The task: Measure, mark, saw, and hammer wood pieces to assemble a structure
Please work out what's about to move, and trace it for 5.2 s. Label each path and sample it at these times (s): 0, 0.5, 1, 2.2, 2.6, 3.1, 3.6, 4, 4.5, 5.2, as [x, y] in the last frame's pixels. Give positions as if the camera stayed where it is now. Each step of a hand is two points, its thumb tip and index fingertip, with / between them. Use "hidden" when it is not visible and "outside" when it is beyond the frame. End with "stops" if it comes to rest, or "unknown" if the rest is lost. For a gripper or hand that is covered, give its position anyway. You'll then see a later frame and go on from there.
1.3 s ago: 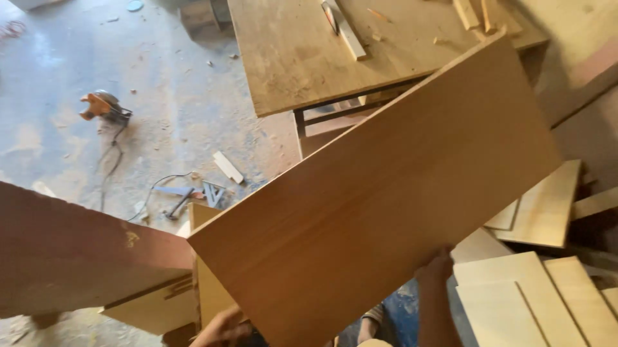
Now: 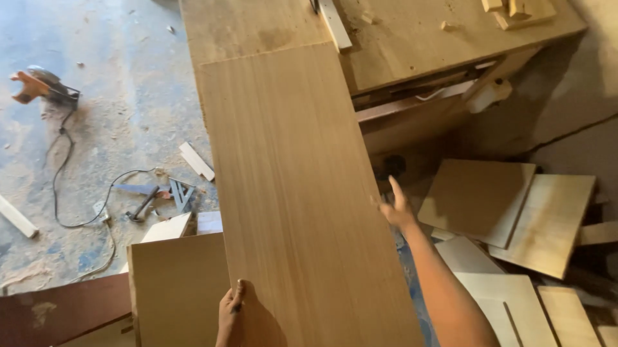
large light-brown plywood panel: [298, 205] [303, 188] [309, 167] [299, 150] [296, 138] [293, 123] [292, 116] [290, 110] [288, 100] [280, 86]
left hand: [242, 284]/[240, 303] [253, 255]/[239, 241] [267, 243]/[246, 223] [261, 213]/[241, 200] [256, 201]/[236, 191] [250, 177]/[232, 169] [251, 163]/[234, 154] [248, 154]/[232, 147] [244, 145]/[226, 139] [239, 134]/[218, 126]
right hand: [377, 205]/[391, 183] [423, 303]/[428, 282] [432, 281]/[440, 265] [426, 262]/[430, 248] [418, 247]/[423, 235] [409, 227]/[415, 217] [406, 219]/[412, 211] [401, 213]/[409, 207] [397, 197]/[402, 191] [388, 178]/[396, 175]

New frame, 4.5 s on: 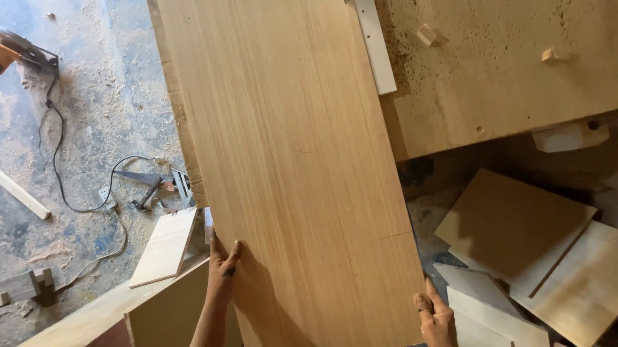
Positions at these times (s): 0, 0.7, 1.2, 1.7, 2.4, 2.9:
large light-brown plywood panel: [295, 155] [285, 127] [279, 108] [272, 84] [267, 61] [264, 46]
left hand: [237, 243]/[215, 221] [232, 211]/[206, 194] [229, 192]/[201, 175] [224, 176]/[195, 158] [216, 151]/[188, 134] [212, 133]/[184, 118]
right hand: [419, 295]/[427, 277] [411, 265]/[422, 252] [409, 246]/[420, 233] [403, 227]/[413, 213] [394, 198]/[420, 182] [390, 182]/[420, 166]

